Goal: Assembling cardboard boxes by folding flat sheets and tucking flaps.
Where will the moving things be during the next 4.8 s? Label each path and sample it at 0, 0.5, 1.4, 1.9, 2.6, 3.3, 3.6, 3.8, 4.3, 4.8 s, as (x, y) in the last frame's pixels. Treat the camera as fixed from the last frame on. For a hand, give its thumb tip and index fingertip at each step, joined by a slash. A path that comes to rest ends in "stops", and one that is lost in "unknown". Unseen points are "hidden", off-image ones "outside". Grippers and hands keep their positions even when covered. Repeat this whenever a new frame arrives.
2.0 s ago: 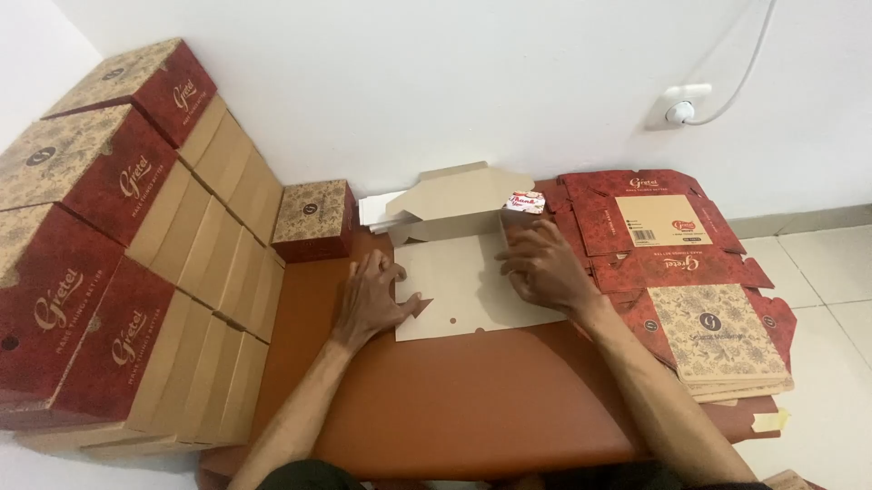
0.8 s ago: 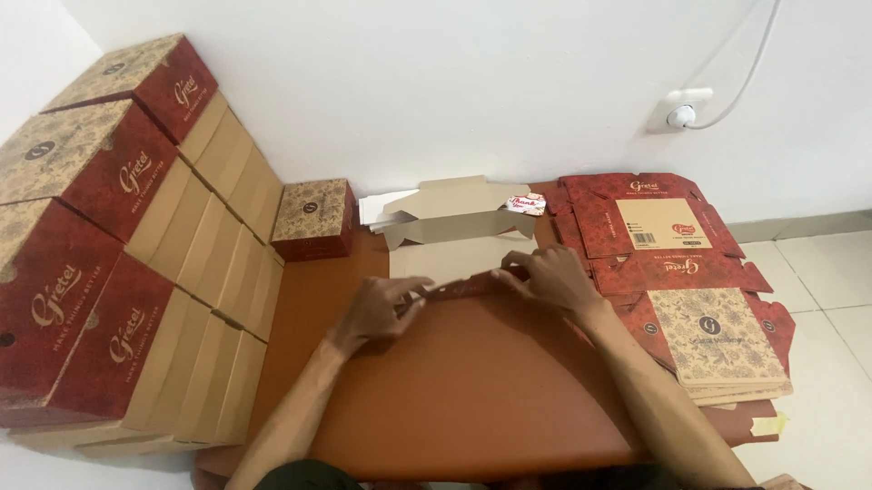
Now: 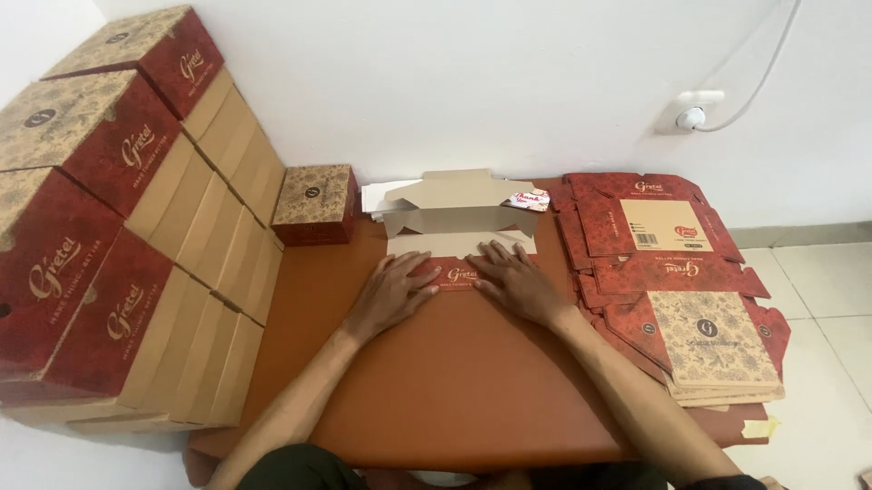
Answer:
red and tan floral cardboard box: (458, 242) (457, 242) (458, 249) (461, 247) (456, 254) (479, 264) (495, 241) (502, 239) (518, 238) (521, 235)
left hand: (436, 289)/(439, 276) (427, 287)/(432, 260) (401, 293)/(435, 258) (447, 314)/(461, 254) (474, 363)/(490, 315) (448, 368)/(468, 340) (452, 329)/(461, 291) (448, 318)/(448, 284) (425, 282)/(432, 245) (425, 276)/(433, 270)
right hand: (471, 280)/(469, 262) (522, 274)/(512, 251) (479, 317)/(465, 289) (475, 325)/(468, 293) (504, 246)/(519, 209) (524, 245)/(519, 218) (550, 233)/(555, 210) (561, 232)/(565, 210) (572, 240)/(567, 240) (496, 283)/(494, 276)

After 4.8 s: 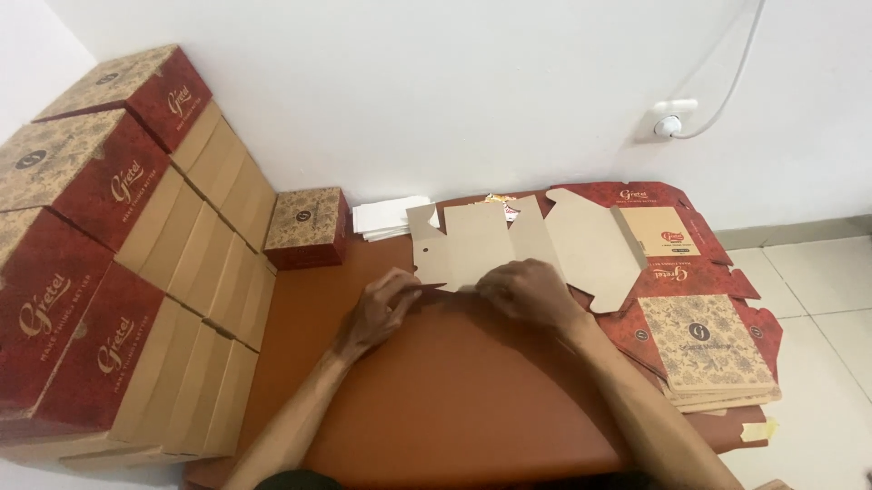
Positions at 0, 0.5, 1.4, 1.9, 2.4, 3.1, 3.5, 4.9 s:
red and tan floral cardboard box: (511, 249) (499, 259) (496, 262) (497, 263) (495, 262) (496, 263) (489, 265) (480, 262)
left hand: (418, 293)/(426, 287) (431, 299)/(437, 290) (445, 308)/(445, 300) (439, 308)/(434, 304) (449, 313)/(443, 299) (451, 317)/(443, 315) (440, 305)/(436, 303) (438, 304)/(437, 299)
right hand: (489, 297)/(486, 291) (474, 289)/(466, 283) (457, 306)/(451, 292) (464, 299)/(460, 298) (457, 310)/(457, 304) (463, 319)/(456, 281) (496, 338)/(477, 286) (488, 304)/(485, 290)

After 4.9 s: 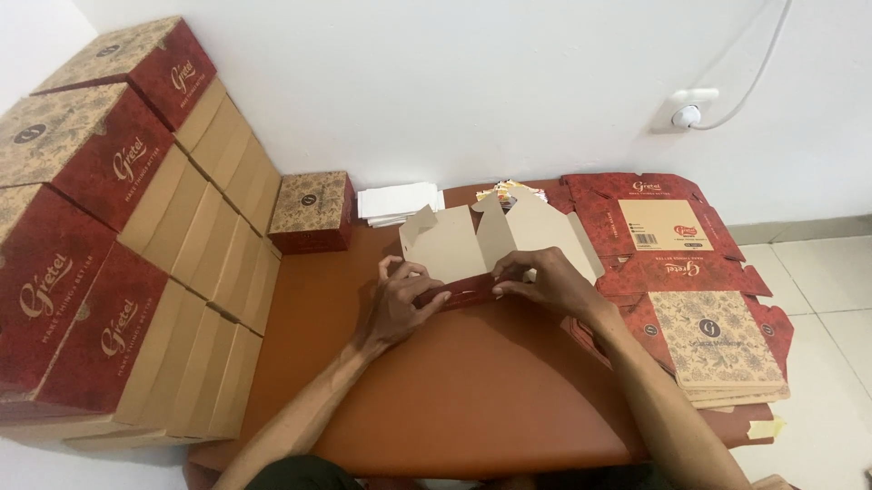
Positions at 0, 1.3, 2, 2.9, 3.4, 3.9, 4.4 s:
red and tan floral cardboard box: (488, 252) (476, 249) (454, 272) (445, 278) (464, 267) (462, 267) (453, 263)
left hand: (444, 293)/(442, 288) (452, 299)/(448, 296) (410, 306)/(423, 292) (435, 317)/(432, 297) (442, 359)/(447, 295) (435, 300)/(434, 291) (435, 301)/(436, 282)
right hand: (495, 295)/(492, 280) (463, 297)/(466, 289) (458, 333)/(471, 324) (458, 342)/(461, 306) (499, 285)/(491, 283) (511, 308)/(499, 306) (467, 299)/(485, 305)

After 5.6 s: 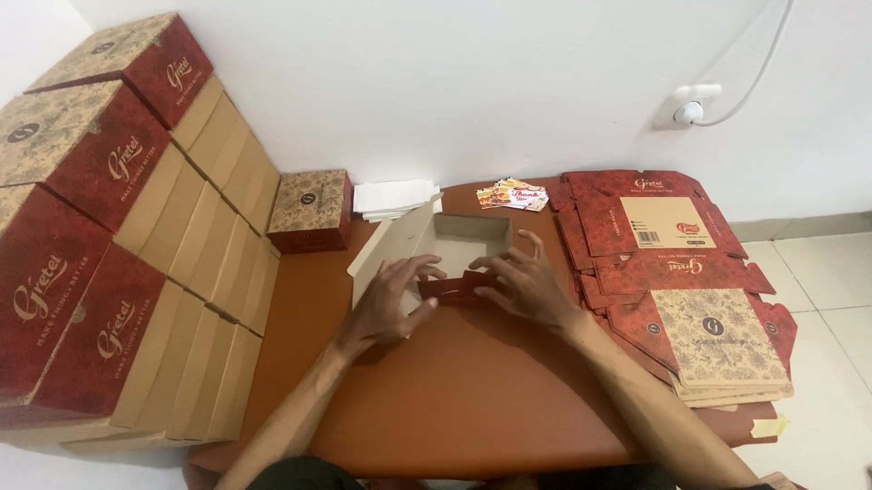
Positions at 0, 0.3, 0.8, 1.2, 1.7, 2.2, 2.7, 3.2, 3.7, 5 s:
red and tan floral cardboard box: (450, 256) (453, 252) (449, 256) (438, 263) (434, 266) (442, 262) (461, 297) (456, 292) (461, 296) (463, 292)
left hand: (434, 303)/(442, 263) (402, 298)/(434, 292) (435, 293)/(425, 295) (436, 292)/(433, 273) (445, 313)/(427, 305) (439, 312)/(442, 312) (413, 301)/(415, 314) (405, 282)/(408, 295) (413, 286)/(416, 297) (412, 283)/(419, 288)
right hand: (476, 287)/(477, 266) (489, 277)/(491, 265) (483, 289)/(490, 276) (467, 302)/(465, 283) (459, 313)/(449, 302) (462, 333)/(451, 311) (531, 233)/(522, 224) (520, 244)/(516, 233) (528, 233)/(522, 232) (531, 201)/(530, 196)

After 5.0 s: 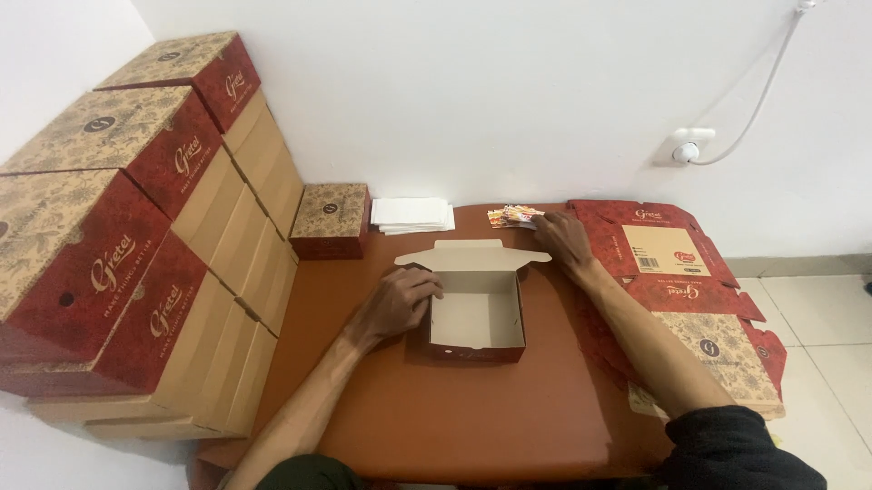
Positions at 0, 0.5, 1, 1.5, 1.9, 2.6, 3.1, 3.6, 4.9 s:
red and tan floral cardboard box: (476, 306) (475, 309) (469, 318) (472, 316) (472, 319) (472, 317) (470, 324) (470, 318) (476, 286)
small thank-you card: (533, 218) (552, 224) hidden hidden hidden hidden hidden hidden hidden
white paper sheet: hidden hidden hidden (398, 209) (398, 212) (408, 197) (465, 276) (455, 315) (477, 298)
left hand: (427, 295)/(434, 300) (427, 294)/(437, 296) (417, 290)/(439, 282) (425, 291)/(439, 286) (423, 290)/(437, 288) (428, 291)/(435, 289) (427, 289)/(431, 289) (421, 288)/(435, 286) (426, 269)/(422, 250)
right hand: (538, 226)/(536, 222) (536, 216)/(538, 214) (480, 296)/(476, 290) (429, 227)/(421, 209) (422, 226)/(424, 221) (425, 200)/(434, 198) (488, 300)/(500, 289) (474, 335)/(480, 315) (531, 257)/(520, 259)

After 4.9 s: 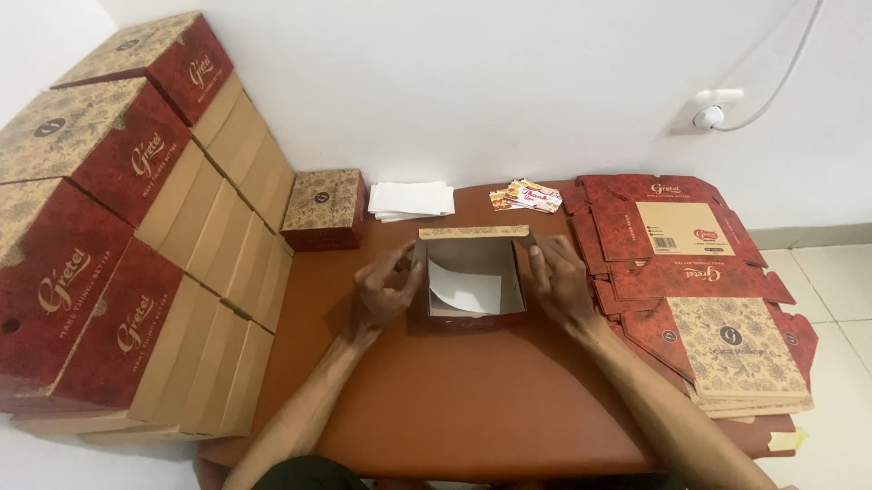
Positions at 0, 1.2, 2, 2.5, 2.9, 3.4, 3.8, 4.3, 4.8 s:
left hand: (419, 262)/(414, 242) (438, 286)/(424, 259) (435, 289)/(426, 260) (434, 289)/(426, 257) (434, 297)/(427, 261) (439, 298)/(458, 278) (444, 305)/(460, 290) (445, 310)/(458, 294) (447, 322)/(458, 298)
right hand: (532, 244)/(521, 246) (518, 280)/(507, 251) (518, 270)/(507, 244) (523, 282)/(507, 251) (506, 302)/(494, 255) (497, 293)/(485, 274) (495, 300)/(482, 283) (493, 303)/(483, 287) (480, 308)/(476, 293)

